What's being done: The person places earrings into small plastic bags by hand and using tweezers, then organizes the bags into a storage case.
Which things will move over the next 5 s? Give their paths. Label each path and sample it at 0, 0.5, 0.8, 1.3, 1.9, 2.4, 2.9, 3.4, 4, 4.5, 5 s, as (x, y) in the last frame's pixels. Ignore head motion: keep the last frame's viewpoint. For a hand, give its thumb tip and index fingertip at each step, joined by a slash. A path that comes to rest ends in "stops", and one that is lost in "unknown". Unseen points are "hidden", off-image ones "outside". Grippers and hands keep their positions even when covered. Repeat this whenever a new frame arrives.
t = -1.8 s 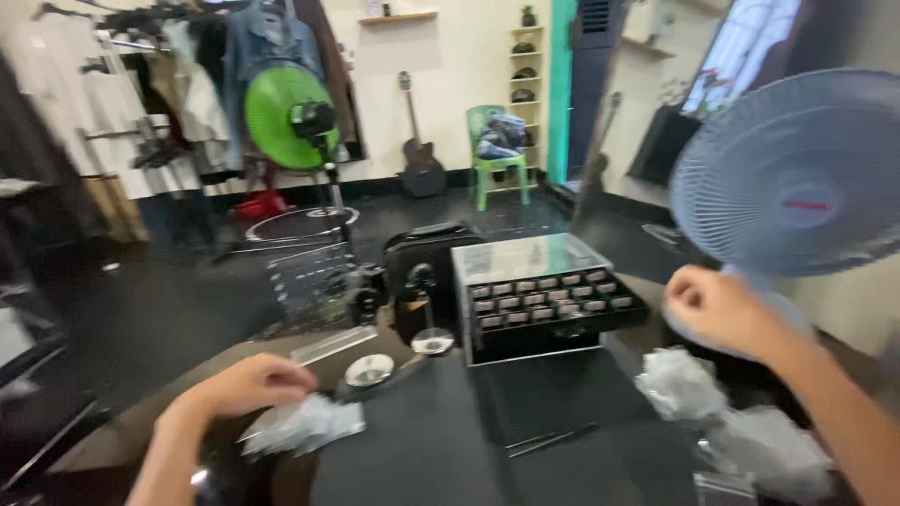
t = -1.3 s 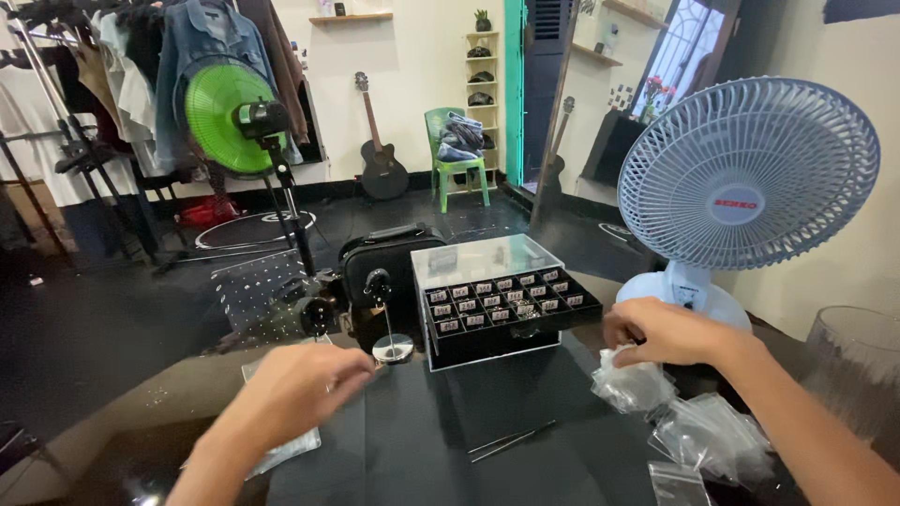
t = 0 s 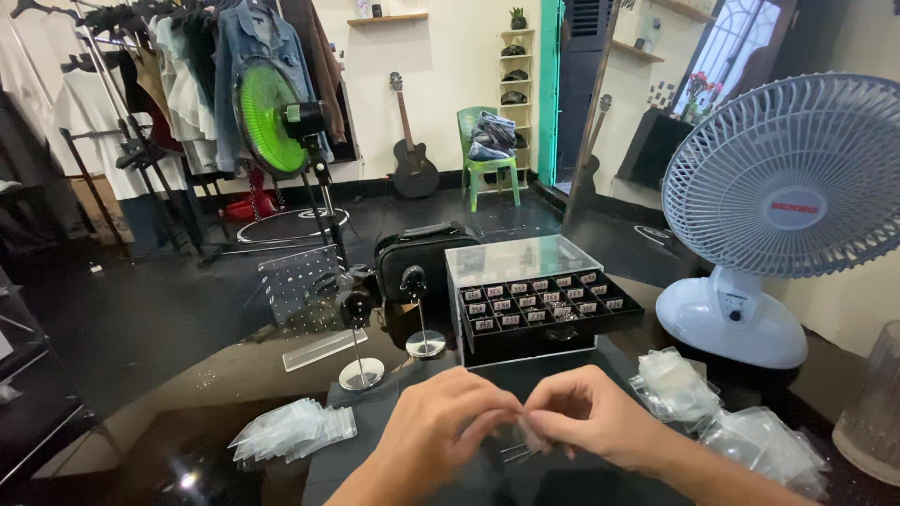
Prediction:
metal tweezers: (523, 451) (523, 451) (523, 451) (523, 451) (523, 451) (545, 446) (589, 289) (584, 300) (568, 311) (531, 352) (527, 436)
small clear zip bag: (529, 433) (520, 443) (524, 437) (526, 442) (503, 419) (454, 390) (444, 382) (449, 390) (469, 399) (476, 402) (478, 411)
left hand: (509, 412)/(518, 410) (489, 426)/(519, 433) (497, 420)/(511, 421) (524, 454)/(523, 441) (516, 420)/(512, 388) (477, 395)/(467, 363) (462, 388)/(454, 356) (469, 396)/(461, 367) (497, 414)/(479, 375) (513, 414)/(479, 388) (495, 390)/(470, 405)
right hand: (523, 419)/(528, 437) (516, 437)/(547, 443) (522, 419)/(543, 431) (509, 426)/(530, 436) (522, 399)/(533, 420) (555, 445)/(563, 443) (621, 289)/(612, 292) (604, 298)/(598, 302) (601, 299)/(590, 311) (566, 340)/(556, 346) (547, 429)/(538, 427)

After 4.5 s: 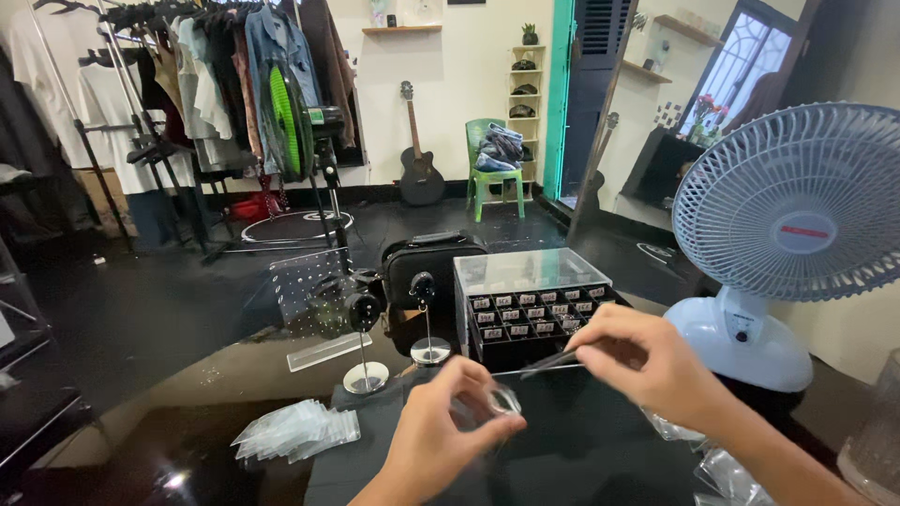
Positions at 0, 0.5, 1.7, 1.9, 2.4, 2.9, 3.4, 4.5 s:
metal tweezers: (554, 361) (541, 446) (564, 453) stops
small clear zip bag: (487, 410) (487, 420) (528, 438) (528, 432) (527, 437) (529, 429) (368, 389) hidden
left hand: (524, 424)/(489, 396) (505, 399)/(479, 413) (527, 420)/(523, 430) (520, 411)/(519, 419) (521, 411)/(521, 419) (522, 413)/(518, 419) (375, 379)/(378, 375) (425, 394)/(421, 397)
right hand: (578, 353)/(569, 358) (555, 441)/(546, 439) (536, 427)/(541, 434) (539, 412)/(545, 420) (539, 417)/(544, 426) (541, 413)/(546, 425) (631, 364)/(614, 385) (677, 392)/(676, 379)

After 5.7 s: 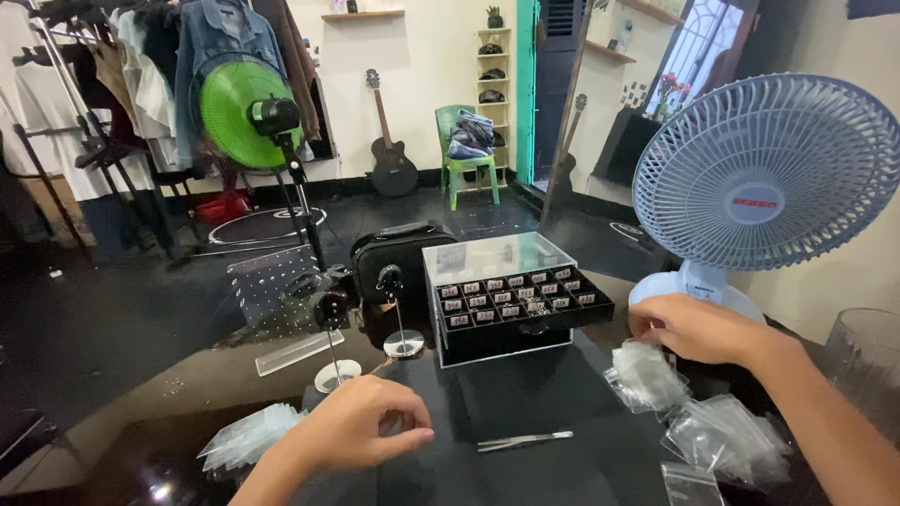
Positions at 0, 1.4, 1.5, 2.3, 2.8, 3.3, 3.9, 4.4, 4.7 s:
metal tweezers: (525, 440) (525, 440) (525, 440) (525, 440) (525, 440) (525, 440) (516, 447) (572, 299) (564, 303)
small clear zip bag: (645, 351) (478, 465) (481, 469) (487, 476) (489, 467) (482, 431) (450, 395) stops
left hand: (427, 437)/(420, 440) (470, 430)/(482, 436) (466, 428)/(483, 423) (471, 456)/(488, 453) (468, 448)/(478, 451) (489, 442)/(492, 404) (456, 409)/(453, 372) (454, 416)/(452, 372) (455, 416)/(453, 374)
right hand: (648, 335)/(649, 343) (487, 437)/(486, 443) (484, 439)/(488, 444) (492, 459)/(487, 458) (492, 452)/(505, 454) (493, 413)/(505, 424) (530, 446)/(534, 443) (586, 295)/(580, 295) (574, 294)/(573, 298)

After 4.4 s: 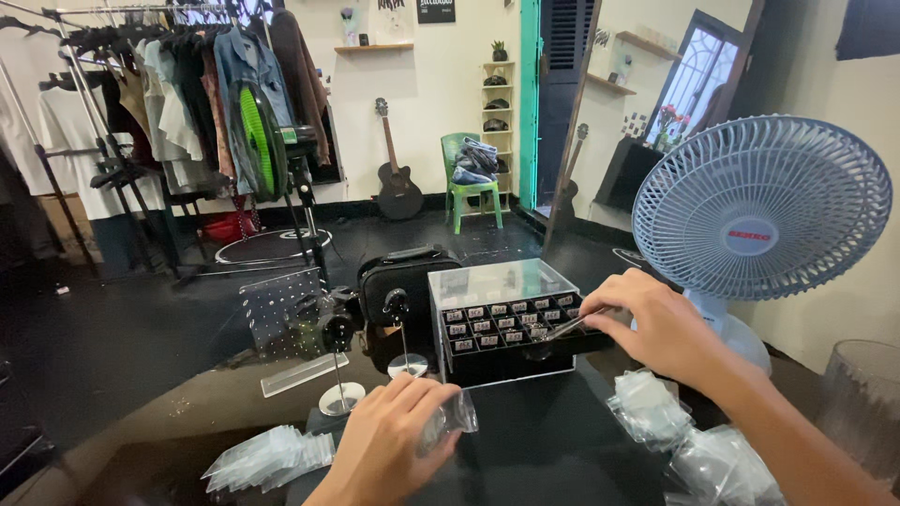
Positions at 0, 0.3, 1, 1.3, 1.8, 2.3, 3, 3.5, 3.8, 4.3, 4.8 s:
metal tweezers: (574, 323) (566, 327) (553, 330) (514, 391) (507, 452) (512, 484) stops
small clear zip bag: (451, 417) (452, 421) (465, 419) (481, 429) (453, 417) (485, 446) (497, 454) (494, 449) (497, 451) (438, 416) (264, 446)
left hand: (458, 437)/(457, 393) (459, 438)/(458, 395) (482, 436)/(470, 403) (496, 449)/(480, 411) (463, 411)/(436, 423) (504, 452)/(478, 452) (493, 444)/(490, 450) (489, 447)/(486, 442) (492, 443)/(489, 446) (432, 392)/(436, 394) (264, 427)/(270, 426)
right hand: (588, 320)/(582, 319) (576, 319)/(576, 322) (575, 323)/(569, 327) (532, 380)/(531, 385) (527, 441)/(527, 444) (497, 447)/(490, 444) (502, 441)/(502, 445) (507, 432)/(512, 441) (502, 439)/(503, 446) (518, 421)/(508, 407) (653, 297)/(650, 291)

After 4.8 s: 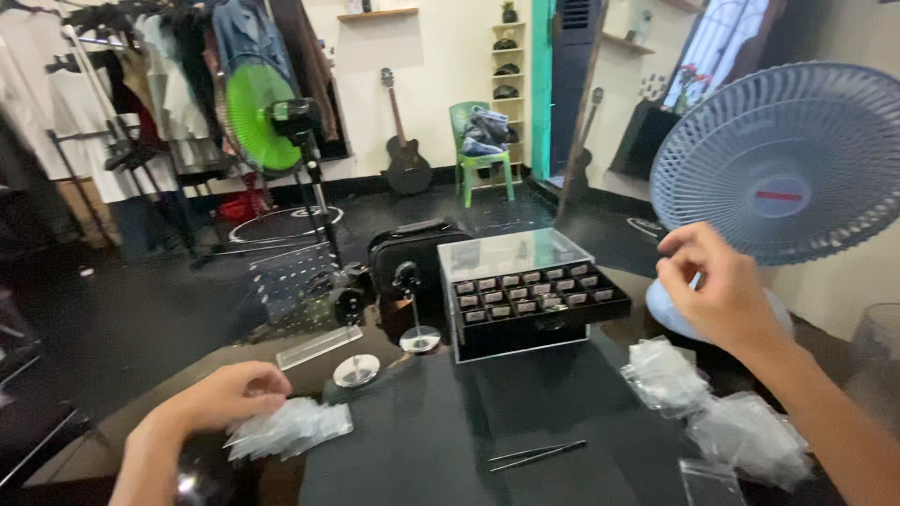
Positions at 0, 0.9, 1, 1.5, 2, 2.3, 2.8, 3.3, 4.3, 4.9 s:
metal tweezers: (537, 454) (537, 454) (537, 454) (537, 454) (537, 454) (537, 454) (525, 458) (556, 407) (578, 286) (578, 290)
small clear zip bag: hidden (680, 347) (641, 383) (497, 456) (510, 445) (500, 430) (480, 412) (460, 394) (467, 403) (486, 407)
left hand: (281, 400)/(286, 398) (449, 383)/(444, 382) (479, 406)/(472, 407) (504, 419)/(506, 420) (533, 468)/(498, 428) (514, 450)/(505, 397) (494, 428)/(492, 385) (479, 408)/(468, 360) (487, 421)/(477, 375) (509, 423)/(494, 385)
right hand: (669, 265)/(667, 258) (692, 335)/(681, 330) (641, 378)/(644, 371) (512, 422)/(514, 431) (515, 420)/(531, 427) (513, 426)/(521, 427) (545, 451)/(546, 440) (554, 416)/(552, 410) (603, 282)/(598, 289) (601, 284)/(597, 294)

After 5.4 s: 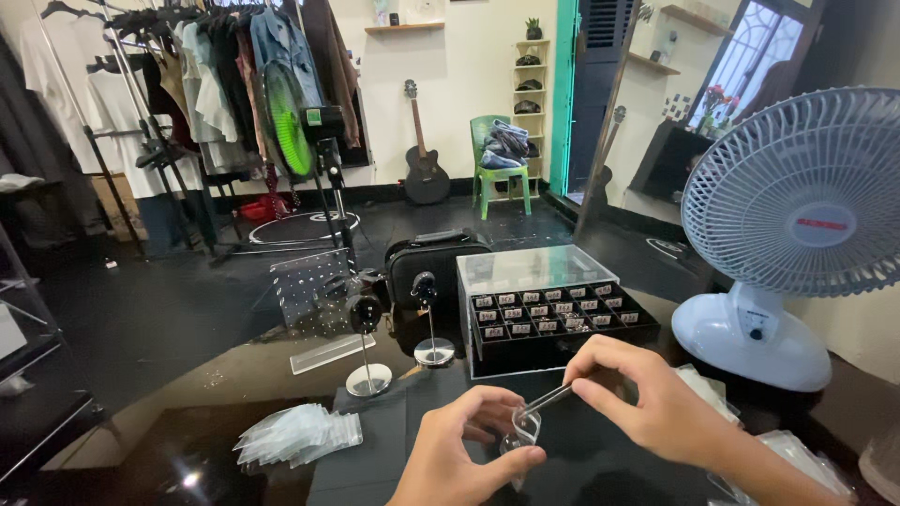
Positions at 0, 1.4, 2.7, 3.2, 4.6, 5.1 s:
metal tweezers: (551, 395) (531, 494) stops
small clear zip bag: (520, 440) (550, 482) (513, 458) (307, 473) stops
small clear zip bag: hidden hidden hidden hidden (724, 407) (533, 474)
left hand: (543, 453)/(525, 409) (541, 465)/(534, 463) (504, 429)/(505, 432) (328, 453)/(329, 455) (489, 438)/(480, 448) (524, 456)/(528, 447)
right hand: (575, 382)/(572, 393) (547, 447)/(548, 456) (560, 425)/(547, 423) (712, 290)/(712, 311) (727, 391)/(739, 393) (534, 451)/(539, 454)

